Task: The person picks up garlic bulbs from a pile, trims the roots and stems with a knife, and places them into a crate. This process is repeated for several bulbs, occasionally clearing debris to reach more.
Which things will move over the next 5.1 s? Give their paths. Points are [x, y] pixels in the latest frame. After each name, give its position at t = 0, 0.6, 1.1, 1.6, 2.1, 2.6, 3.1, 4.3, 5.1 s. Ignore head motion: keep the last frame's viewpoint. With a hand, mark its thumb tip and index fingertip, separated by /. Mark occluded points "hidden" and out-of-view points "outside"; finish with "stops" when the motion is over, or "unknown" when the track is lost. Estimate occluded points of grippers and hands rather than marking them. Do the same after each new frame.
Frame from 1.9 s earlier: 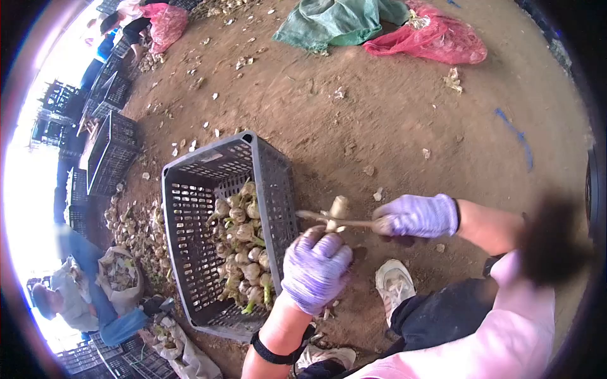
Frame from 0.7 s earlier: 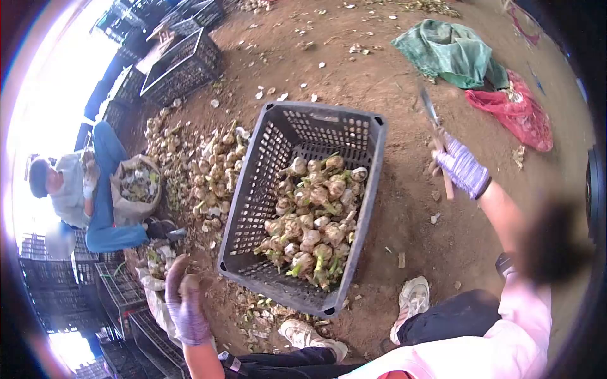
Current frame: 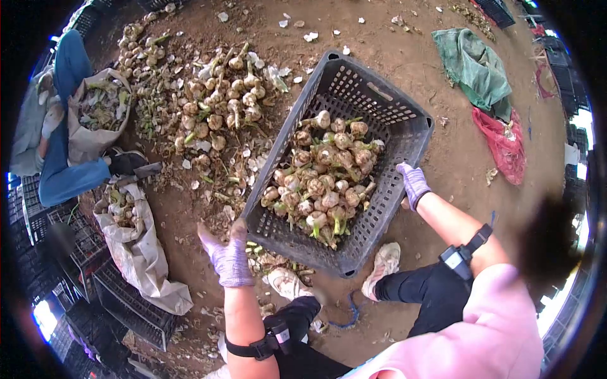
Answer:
wooden-handled knife: [474, 222] [486, 282] [525, 307] [548, 249] [564, 91] [550, 63] [490, 1] outside outside
black plastic crate of garlic: [337, 166] [333, 160] [350, 134] [389, 29] outside outside stops
left hand: [239, 221]/[203, 221] [329, 248]/[329, 248] [375, 202]/[374, 203] [463, 27]/[459, 34] outside outside outside outside outside
right hand: [398, 166]/[398, 170] [474, 293]/[477, 287] [514, 320]/[514, 321] [545, 262]/[542, 265] [567, 93]/[566, 100] [553, 63]/[550, 65] [499, 6]/[494, 3] outside outside

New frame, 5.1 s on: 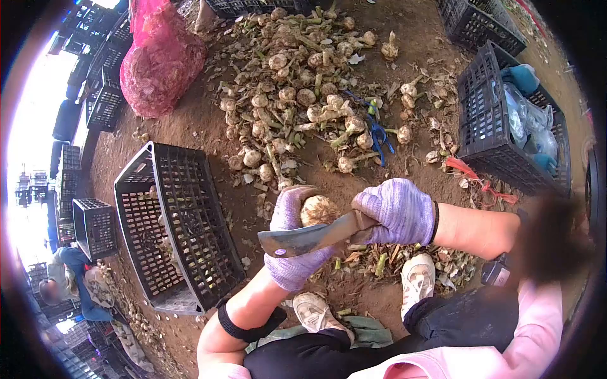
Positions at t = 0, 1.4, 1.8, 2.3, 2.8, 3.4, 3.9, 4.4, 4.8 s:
wooden-handled knife: [322, 235] [326, 218] [384, 188] [368, 195] [354, 179] [308, 236] [387, 151] [324, 203] [378, 204]
garlic bulb: [320, 211] [322, 216] [227, 189] hidden hidden hidden hidden hidden hidden
garlic bulb: [251, 157] [251, 157] [251, 157] [251, 157] [262, 168] [309, 209] [305, 230] [306, 215] [284, 216]
left hand: [341, 232]/[315, 190] [344, 262]/[342, 252] [272, 202]/[263, 205] [233, 175]/[228, 156] [276, 180]/[259, 155] [328, 236]/[308, 192] [326, 245]/[303, 200] [336, 251]/[332, 234] [319, 238]/[308, 234]
right hand: [359, 242]/[365, 214] [368, 230]/[376, 221] [403, 200]/[414, 204] [387, 208]/[396, 205] [379, 199]/[391, 189] [346, 246]/[360, 218] [404, 174]/[412, 165] [363, 224]/[372, 217] [395, 214]/[401, 214]

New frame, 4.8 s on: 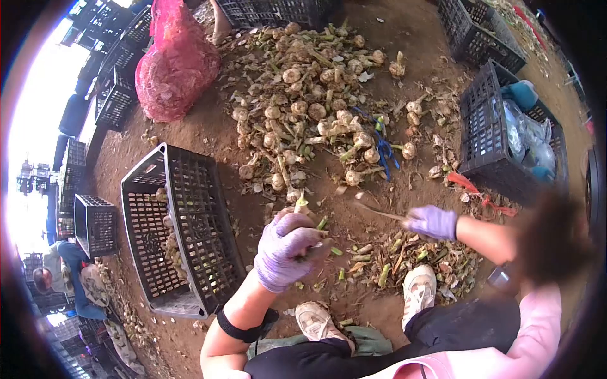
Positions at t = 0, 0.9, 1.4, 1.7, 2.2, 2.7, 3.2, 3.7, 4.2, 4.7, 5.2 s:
wooden-handled knife: [384, 214] [370, 220] [367, 221] [380, 225] [381, 232] [443, 190] [406, 189] [361, 188] [388, 206] [325, 211] [301, 259]
garlic bulb: [247, 171] [247, 171] [244, 182] [248, 184] [232, 164] hidden hidden hidden hidden hidden hidden
garlic bulb: [278, 182] [278, 182] [278, 182] [278, 182] [278, 182] [278, 182] [278, 182] [278, 182] [276, 182] [280, 207] [309, 232]
left hand: [331, 242]/[322, 237] [246, 176]/[234, 162] [249, 182]/[239, 175] [253, 185]/[243, 177] [234, 160]/[236, 160] [363, 132]/[361, 113] [410, 127]/[413, 113] [278, 125]/[268, 111] [271, 185]/[267, 170] [296, 221]/[283, 194] [330, 258]/[311, 214]
right hand: [400, 223]/[406, 225] [387, 228]/[395, 233] [387, 230]/[394, 234] [398, 237]/[406, 243] [401, 241]/[406, 242] [440, 188]/[437, 198] [436, 195]/[434, 208] [375, 201]/[379, 210] [405, 218]/[412, 222] [356, 228]/[368, 211] [339, 264]/[349, 238]

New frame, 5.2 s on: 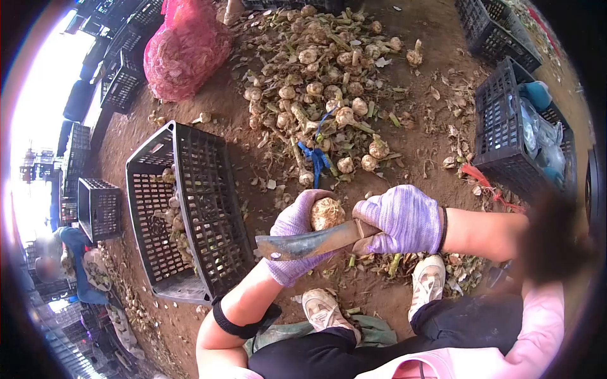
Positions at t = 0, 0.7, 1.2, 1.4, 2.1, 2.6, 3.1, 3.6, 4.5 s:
wooden-handled knife: [320, 243] [349, 195] [390, 216] [386, 212] [353, 221] [306, 232] [310, 243] [369, 171] [393, 211]
garlic bulb: [305, 178] [305, 178] [305, 178] [300, 182] [274, 202] [273, 212] [305, 221] [309, 231] hidden
left hand: [350, 242]/[331, 196] [353, 253]/[344, 235] [185, 201]/[169, 191] [252, 195]/[253, 176] [290, 213]/[276, 185] [300, 235]/[283, 193] [331, 241]/[313, 202] [333, 242]/[321, 217] [310, 178]/[320, 161]
right hand: [360, 249]/[371, 222] [385, 217]/[391, 210] [411, 224]/[420, 229] [401, 222]/[408, 221] [391, 204]/[402, 200] [347, 252]/[366, 218] [356, 249]/[368, 218] [399, 196]/[411, 189] [413, 223]/[420, 229]

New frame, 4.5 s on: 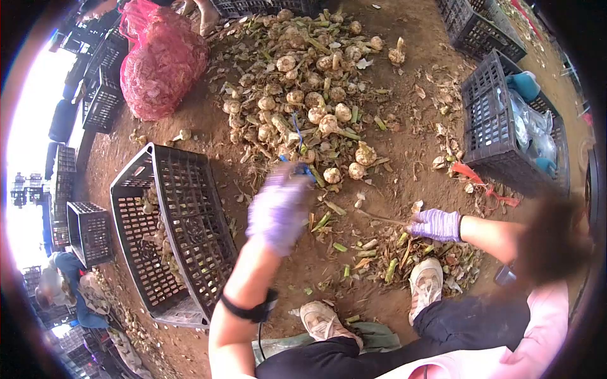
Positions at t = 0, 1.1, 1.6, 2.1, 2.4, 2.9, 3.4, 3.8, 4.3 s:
wooden-handled knife: [385, 220] [325, 256] [390, 191] [361, 210] [355, 197] [347, 196] [401, 167] [412, 168] [356, 217]
garlic bulb: [332, 175] [328, 232] [317, 248] [320, 212] [329, 198] [326, 200] hidden hidden hidden
garlic bulb: [365, 155] [365, 155] [365, 155] [365, 155] [365, 155] [365, 155] [365, 155] [362, 142] [321, 198]
left hand: [296, 196]/[305, 178] [355, 254]/[334, 215] [344, 257]/[324, 224] [332, 229]/[335, 223] [339, 215]/[338, 211] [335, 216]/[336, 211] [213, 190]/[209, 168] [363, 160]/[364, 134] [349, 221]/[332, 177]
right hand: [407, 231]/[414, 235] [367, 261]/[380, 233] [406, 211]/[416, 202] [382, 219]/[391, 223] [370, 204]/[380, 214] [363, 202]/[371, 207] [407, 179]/[409, 190] [423, 185]/[423, 195] [391, 230]/[399, 207]

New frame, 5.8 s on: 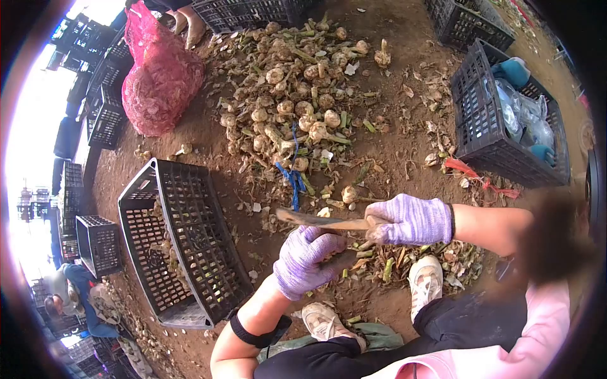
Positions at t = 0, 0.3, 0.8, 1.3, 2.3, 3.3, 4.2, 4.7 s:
wooden-handled knife: [327, 223] [366, 217] [382, 194] [384, 190] [302, 257] [345, 196] [367, 190] [377, 197]
garlic bulb: [313, 233] [298, 230] hidden hidden hidden hidden hidden hidden
garlic bulb: [349, 194] [349, 194] [349, 194] [345, 189] [299, 238] [324, 204] hidden hidden
garlic bulb: [301, 164] [301, 164] [301, 164] [301, 164] [301, 164] [301, 164] [301, 164] [274, 173]
left hand: [349, 261]/[343, 248] [331, 246]/[322, 242] [182, 204]/[170, 198] [355, 197]/[339, 179] [325, 256]/[302, 221] [340, 223]/[336, 215] [233, 195]/[227, 180] [289, 194]/[279, 174]
right hand: [369, 238]/[377, 230] [390, 228]/[398, 230] [400, 205]/[407, 214] [401, 204]/[407, 212] [343, 260]/[355, 233] [362, 202]/[374, 211] [384, 200]/[393, 206] [394, 208]/[402, 213]

